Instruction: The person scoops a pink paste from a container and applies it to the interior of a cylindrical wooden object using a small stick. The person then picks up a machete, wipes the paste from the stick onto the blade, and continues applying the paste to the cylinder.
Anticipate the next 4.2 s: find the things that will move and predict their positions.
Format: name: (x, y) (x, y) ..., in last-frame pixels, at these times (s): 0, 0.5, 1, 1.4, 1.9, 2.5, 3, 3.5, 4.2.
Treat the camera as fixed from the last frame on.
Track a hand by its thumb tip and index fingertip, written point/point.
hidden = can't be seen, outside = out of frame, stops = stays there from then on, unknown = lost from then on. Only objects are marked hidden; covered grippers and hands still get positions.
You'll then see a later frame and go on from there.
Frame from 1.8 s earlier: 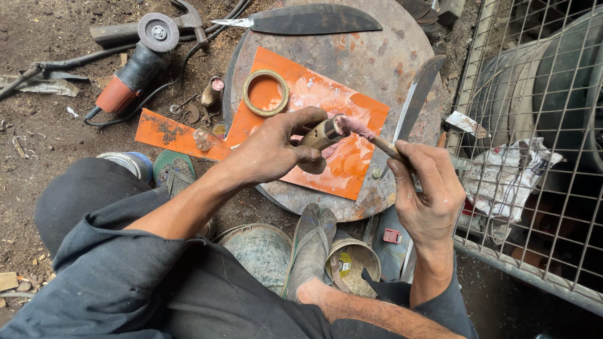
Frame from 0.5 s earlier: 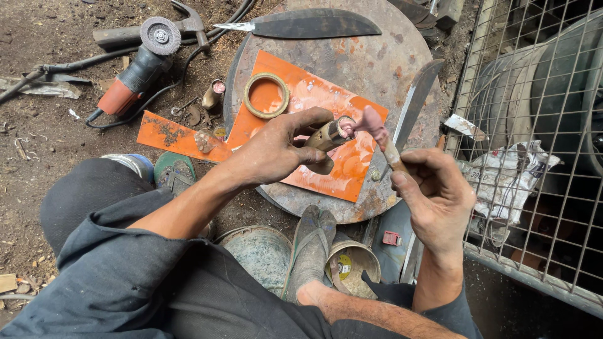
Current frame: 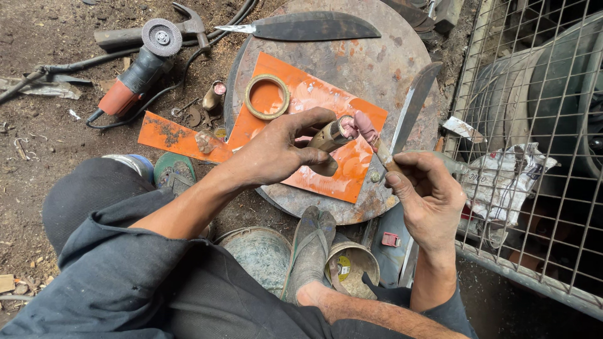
wooden handle filled with pink paste: (330, 138) (327, 135) (328, 137) (330, 138) (331, 140) (326, 132) (318, 112) (318, 114) (310, 134)
small wooden applicator stick: (383, 153) (372, 159) (386, 158) (386, 158) (387, 155) (394, 136) (347, 161) (344, 164) (349, 183)
left hand: (325, 161)/(341, 123) (322, 156)/(334, 116) (324, 159)/(340, 121) (324, 161)/(338, 123) (324, 161)/(339, 122) (321, 153)/(334, 113) (312, 134)/(319, 89) (311, 137)/(321, 93) (332, 161)/(330, 126)
right hand: (388, 174)/(399, 159) (381, 181)/(388, 167) (402, 175)/(404, 159) (396, 177)/(394, 159) (390, 179)/(397, 156) (400, 158)/(405, 148) (350, 169)/(356, 165) (348, 173)/(354, 165) (260, 251)/(261, 245)

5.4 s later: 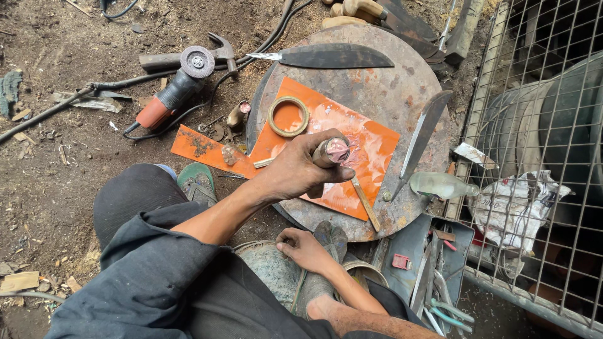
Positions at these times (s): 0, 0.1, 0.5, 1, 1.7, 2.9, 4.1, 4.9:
wooden handle filled with pink paste: (327, 157) (327, 158) (328, 157) (266, 77) (223, 41) (251, 57) (314, 110) (305, 96)
left hand: (351, 175)/(347, 158) (352, 176)/(346, 160) (354, 175)/(350, 156) (290, 95)/(265, 60) (240, 58)/(230, 38) (248, 75)/(257, 35) (298, 126)/(319, 86) (300, 119)/(307, 81)

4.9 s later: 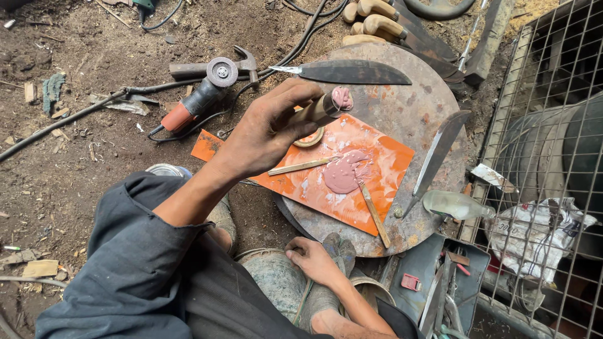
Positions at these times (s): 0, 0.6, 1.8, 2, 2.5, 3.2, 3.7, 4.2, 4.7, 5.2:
wooden handle filled with pink paste: (320, 107) (337, 113) (348, 115) (351, 117) (348, 119) (354, 134) (362, 152) stops
small wooden applicator stick: (372, 211) (372, 211) (372, 207) (366, 207) (377, 199) (403, 185) (408, 179) (414, 175) (421, 172) (406, 175)
left hand: (314, 129)/(323, 93) (326, 136)/(338, 101) (337, 137)/(350, 97) (341, 137)/(353, 98) (337, 138)/(349, 103) (346, 151)/(354, 115) (354, 166)/(364, 136) stops
right hand: (288, 254)/(287, 253) (356, 209)/(357, 204) (375, 216)/(376, 212) (368, 219)/(372, 213) (379, 212)/(379, 204) (403, 207)/(404, 197) (420, 200)/(420, 184) (423, 193)/(429, 181) (427, 187)/(443, 177) (412, 189)/(425, 179)

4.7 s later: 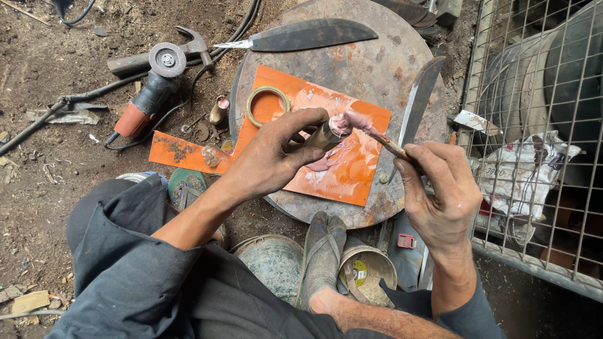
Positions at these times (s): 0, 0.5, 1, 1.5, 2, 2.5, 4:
wooden handle filled with pink paste: (325, 136) (324, 136) (325, 137) (325, 138) (325, 139) (325, 136) (187, 53)
small wooden applicator stick: (388, 145) (373, 151) (384, 148) (385, 157) (385, 155) (395, 145) (358, 186)
left hand: (320, 154)/(326, 115) (318, 154)/(324, 114) (317, 155)/(323, 117) (318, 155)/(324, 117) (318, 156)/(324, 118) (318, 153)/(323, 115) (191, 66)/(174, 26)
right hand: (398, 160)/(413, 147) (382, 164)/(394, 153) (398, 168)/(396, 151) (394, 178)/(399, 156) (401, 174)/(397, 155) (397, 165)/(397, 150) (275, 257)/(273, 250)

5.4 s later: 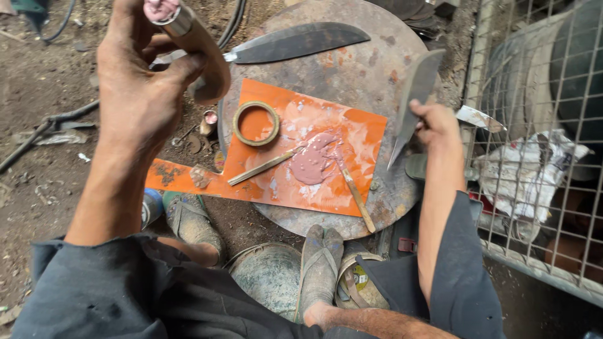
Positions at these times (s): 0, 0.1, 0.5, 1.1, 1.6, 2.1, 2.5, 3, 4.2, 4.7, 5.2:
wooden handle filled with pink paste: (196, 45) (195, 46) (176, 43) (159, 43) (163, 46) (169, 49) (162, 61) (168, 89) (206, 93) stops
curved machete blade with taped tang: (412, 102) (414, 83) (347, 66) (327, 64) (327, 65) (316, 62) stops
left hand: (198, 62)/outside (196, 61)/outside (184, 61)/(158, 16) (173, 62)/(144, 17) (175, 65)/(146, 20) (179, 68)/(156, 19) (175, 78)/(151, 32) (182, 94)/(166, 72) (203, 99)/(206, 72) (174, 87)/(178, 64) outside
right hand: (411, 102)/(413, 101) (411, 85)/(412, 86) (334, 72)/(334, 70) (319, 74)/(316, 74) (318, 75)/(314, 77) (310, 75)/(308, 81) (303, 86)/(304, 97) (343, 124)/(343, 116) (347, 157)/(346, 151) (349, 152)/(348, 146) (374, 95)/(381, 87)

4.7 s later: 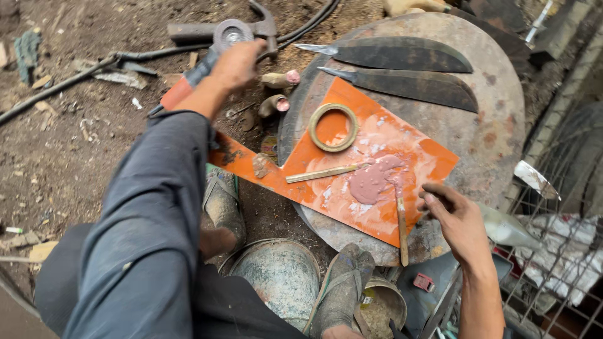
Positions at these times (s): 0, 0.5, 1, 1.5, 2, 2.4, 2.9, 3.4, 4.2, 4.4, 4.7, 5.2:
long dark machete blade: hidden (518, 30) (518, 30) (484, 42) (505, 37) (551, 17) outside outside (284, 171) (252, 154) (240, 244) (352, 192)
wooden machete handle with metal collar: hidden hidden (436, 10) (407, 19) (437, 7) (471, 0) (447, 106) (460, 250) (329, 273) (323, 263) (328, 273) hidden
left hand: (251, 66)/(263, 43) outside outside (397, 13)/(388, 6) (419, 11)/outside (444, 16)/outside (453, 133)/(441, 108) (445, 206)/(430, 174) (306, 137)/(317, 148) (287, 127)/(294, 147) (252, 92)/(266, 123) (260, 67)/(232, 42)
right hand: (427, 197)/(424, 188) (461, 137)/(468, 130) (473, 116)/(473, 125) (473, 117)/(474, 126) (472, 117)/(472, 127) (471, 116)/(473, 126) (512, 105)/(487, 106) (454, 239)/(455, 205) (303, 286)/(319, 259) (305, 272)/(320, 254) (313, 289)/(322, 261) (425, 250)/(435, 239)

